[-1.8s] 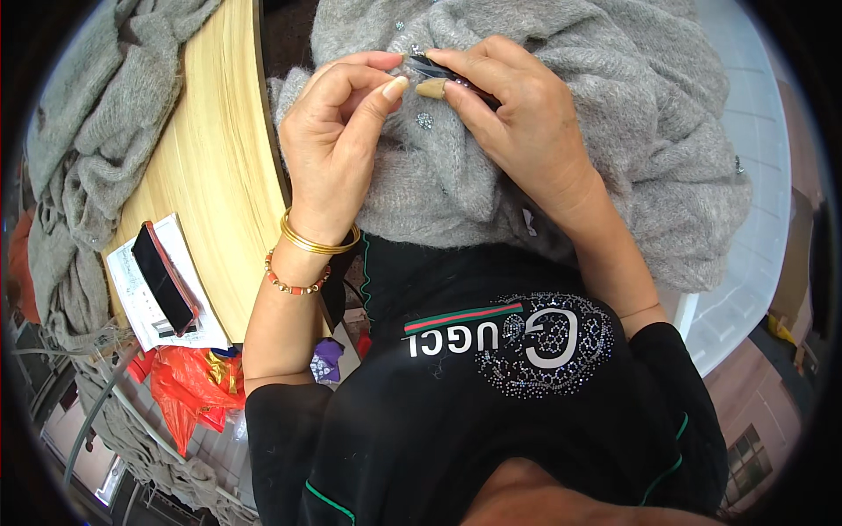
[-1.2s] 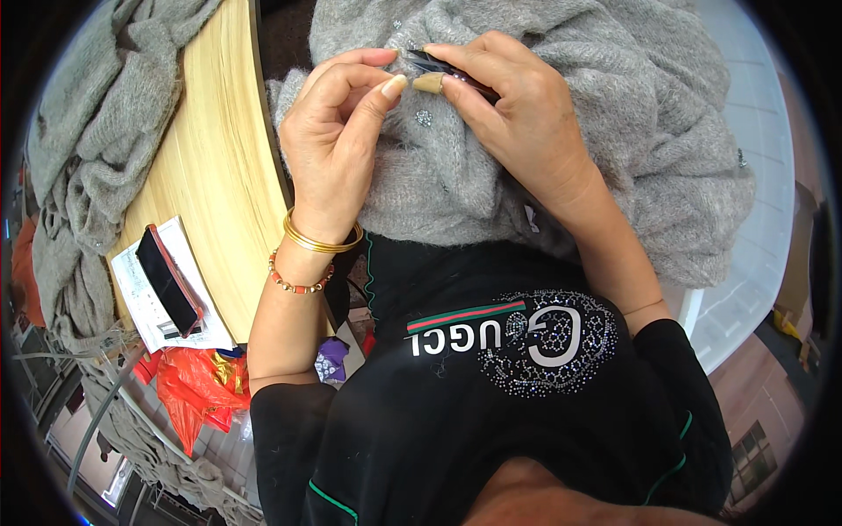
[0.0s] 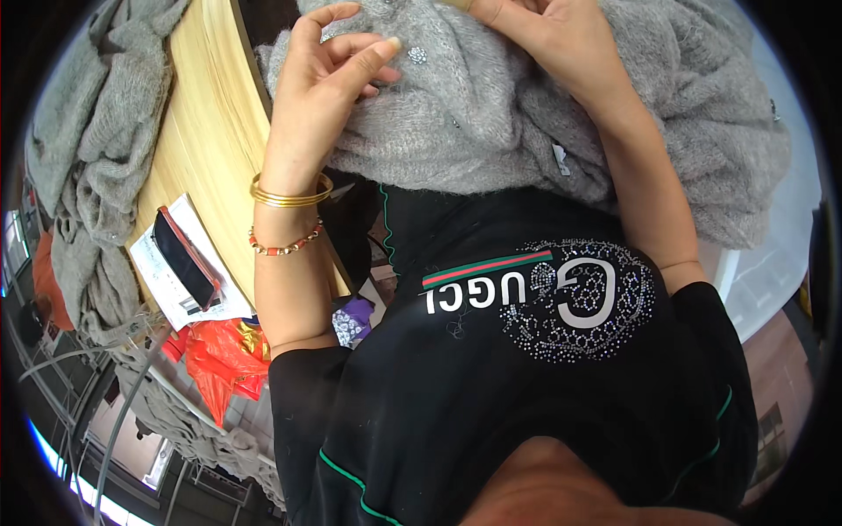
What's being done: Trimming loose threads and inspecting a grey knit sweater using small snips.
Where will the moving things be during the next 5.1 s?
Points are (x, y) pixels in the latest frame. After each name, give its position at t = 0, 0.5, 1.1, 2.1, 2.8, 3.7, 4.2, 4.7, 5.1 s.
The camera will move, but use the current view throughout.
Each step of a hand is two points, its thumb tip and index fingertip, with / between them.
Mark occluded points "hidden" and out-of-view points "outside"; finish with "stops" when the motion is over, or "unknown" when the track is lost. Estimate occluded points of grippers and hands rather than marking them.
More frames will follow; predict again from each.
small black thread snips: (475, 7) (494, 16) (509, 4) (508, 59) (499, 27) (563, 35) (557, 28) (596, 81) (550, 102)
grey knit sweater with jewelled buttons: (460, 53) (473, 52) (468, 53) (489, 47) (495, 66) (516, 76) stops
left hand: (375, 48)/(356, 18) (383, 33)/(387, 0) (398, 45)/(399, 33) (414, 28)/(420, 20) (416, 44)/(417, 20) (450, 93)/(440, 38) (476, 87)/(474, 60) (465, 65)/(464, 49) (464, 54)/(459, 41)
right hand: (460, 2)/outside (458, 50)/(463, 57) (477, 34)/(480, 46) (514, 72)/(492, 25) (521, 54)/(515, 21) (523, 51)/(537, 78) (534, 49)/(560, 81) (564, 98)/(540, 40) (555, 115)/(526, 62)

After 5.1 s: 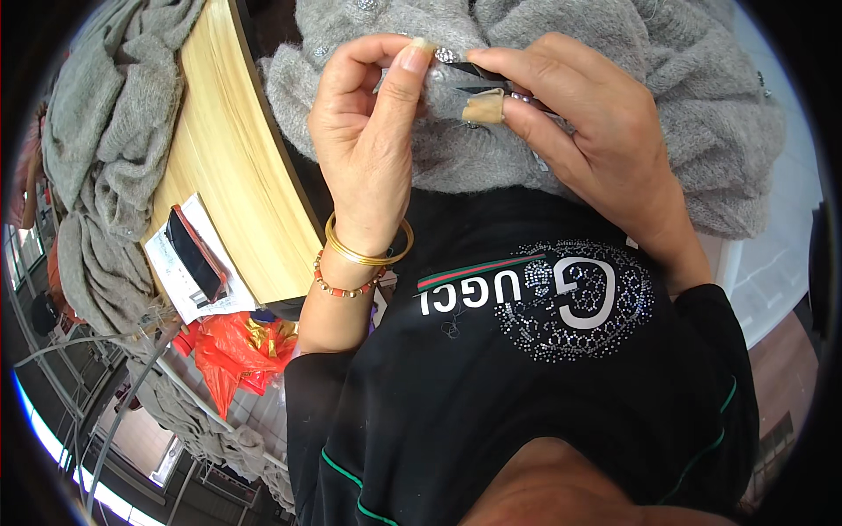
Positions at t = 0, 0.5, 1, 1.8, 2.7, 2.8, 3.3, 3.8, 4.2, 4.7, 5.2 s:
small black thread snips: (507, 89) (494, 92) (483, 73) (475, 70) hidden hidden hidden hidden (557, 46) (546, 39) (544, 24)
grey knit sweater with jewelled buttons: (474, 66) (475, 65) (476, 66) (479, 67) (450, 62) (454, 56) (458, 52) (462, 41) outside outside outside
right hand: (514, 102)/(477, 53) (506, 102)/(471, 56) (500, 89)/(480, 43) (496, 86)/(491, 43) (440, 39)/(438, 52) (437, 28)/(435, 41) (435, 5)/(426, 21) outside (551, 70)/outside (550, 56)/outside (545, 44)/outside

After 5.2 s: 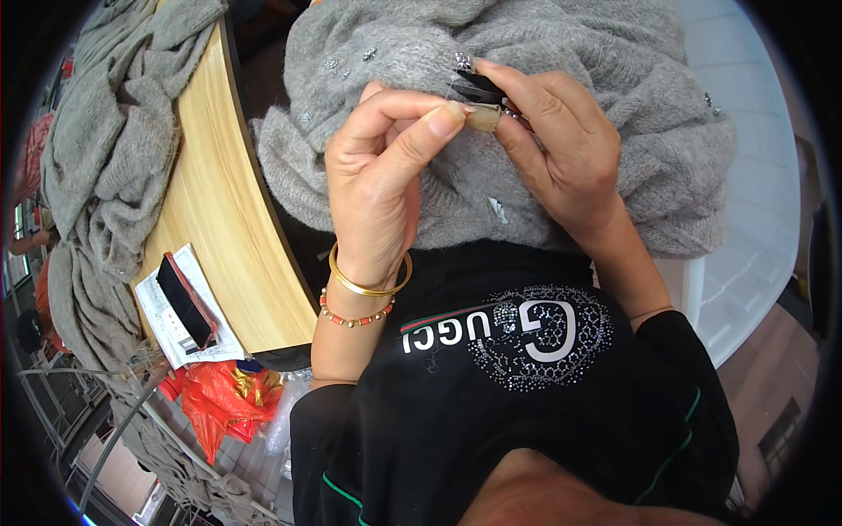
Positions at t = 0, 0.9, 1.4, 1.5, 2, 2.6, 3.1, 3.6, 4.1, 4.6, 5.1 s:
small black thread snips: (495, 97) (535, 95) (544, 86) (561, 92) (550, 107) (537, 115) (507, 108) (494, 109) (422, 145) (416, 167) (416, 170)
grey knit sweater with jewelled buttons: (463, 59) (422, 81) (444, 49) (446, 42) (284, 97) (146, 202) stops
grey knit sweater with jewelled buttons: hidden hidden hidden hidden (383, 77) (383, 77) (380, 92) (347, 107) (364, 157) (375, 157) (383, 152)
left hand: (447, 118)/(449, 110) (484, 182)/(484, 170) (400, 13)/outside (452, 31)/(421, 11) unknown
right hand: (498, 114)/(486, 61) (525, 107)/(520, 66) (531, 99)/(537, 50) (539, 101)/(548, 55) (532, 131)/(542, 70) (517, 128)/(513, 78) (495, 121)/(483, 77) (476, 121)/(456, 80) (418, 159)/(393, 130) (417, 182)/(392, 155) (418, 185)/(389, 160)

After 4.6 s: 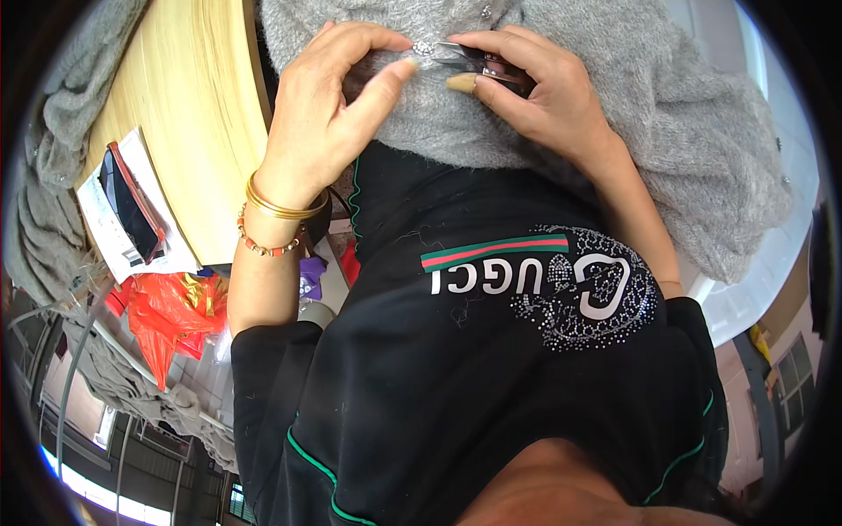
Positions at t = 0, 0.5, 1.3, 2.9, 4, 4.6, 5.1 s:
small black thread snips: (484, 63) (486, 67) (461, 63) (452, 56) (437, 74) (543, 89) (663, 139)
grey knit sweater with jewelled buttons: (441, 33) (455, 30) (456, 21) (458, 24) (544, 21) outside outside
left hand: (410, 77)/(403, 51) (410, 62)/(403, 52) (392, 46)/(392, 45) (381, 39)/(387, 41) (478, 13)/outside outside unknown
right hand: (476, 82)/(457, 38) (481, 87)/(454, 43) (465, 75)/(441, 37) (452, 72)/(453, 44) (442, 91)/(435, 52) (532, 109)/(517, 52) (631, 177)/(599, 82)

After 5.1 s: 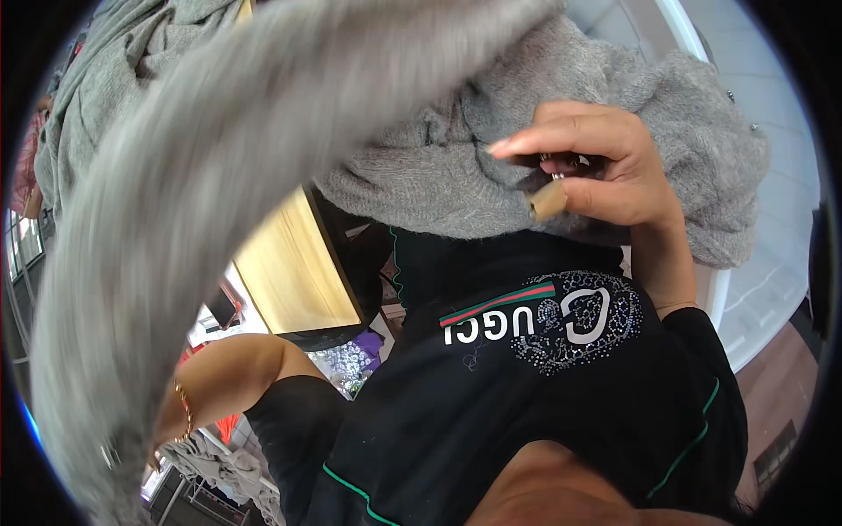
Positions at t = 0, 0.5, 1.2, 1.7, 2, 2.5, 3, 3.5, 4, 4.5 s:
small black thread snips: (563, 166) (527, 142) (411, 140) (438, 122) (447, 111) (442, 119) (429, 148) stops
grey knit sweater with jewelled buttons: (263, 125) (387, 130) (372, 163) (381, 158) (394, 157) (383, 154) (384, 163) (386, 164) (388, 166) (387, 173)
left hand: (67, 323)/(59, 278) (319, 178)/(321, 159) (350, 186)/(336, 141) (379, 174)/(373, 134) (388, 164)/(396, 141) (356, 147)/(360, 134) (351, 143)/(362, 133) (347, 142)/(360, 132) (359, 142)/(368, 134) (357, 137)/(365, 136)
right hand: (546, 206)/(500, 149) (520, 191)/(480, 142) (401, 165)/(400, 168) (418, 155)/(408, 155) (429, 136)/(418, 147) (429, 145)/(409, 110) (438, 159)/(396, 135) (443, 154)/(410, 129) (438, 149)/(408, 130) (438, 153)/(404, 134)

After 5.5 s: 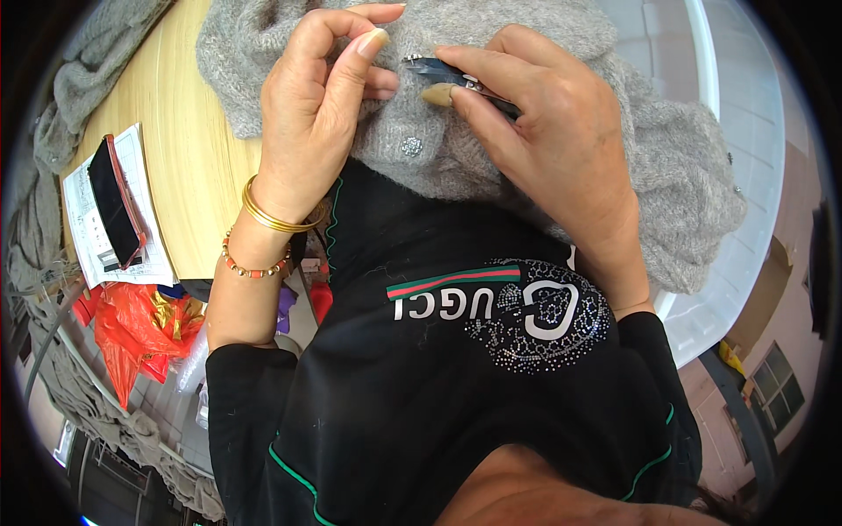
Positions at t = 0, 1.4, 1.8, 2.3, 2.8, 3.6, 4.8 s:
small black thread snips: (463, 82) (493, 76) (499, 56) (489, 73) (514, 63) (513, 71) (462, 77)
grey knit sweater with jewelled buttons: (410, 79) (420, 72) (444, 63) (425, 76) (414, 88) (430, 86) (421, 78)
left hand: (364, 39)/(373, 36) (401, 75)/(373, 23) (414, 94)/(417, 15) (417, 95)/(425, 54) (407, 92)/(423, 57) (419, 75)/(425, 57) (403, 54)/(399, 49)
right hand: (458, 92)/(447, 54) (481, 89)/(464, 65) (482, 81)/(440, 76) (440, 100)/(415, 79) (464, 79)/(448, 67) (483, 98)/(465, 71) (464, 88)/(453, 68)

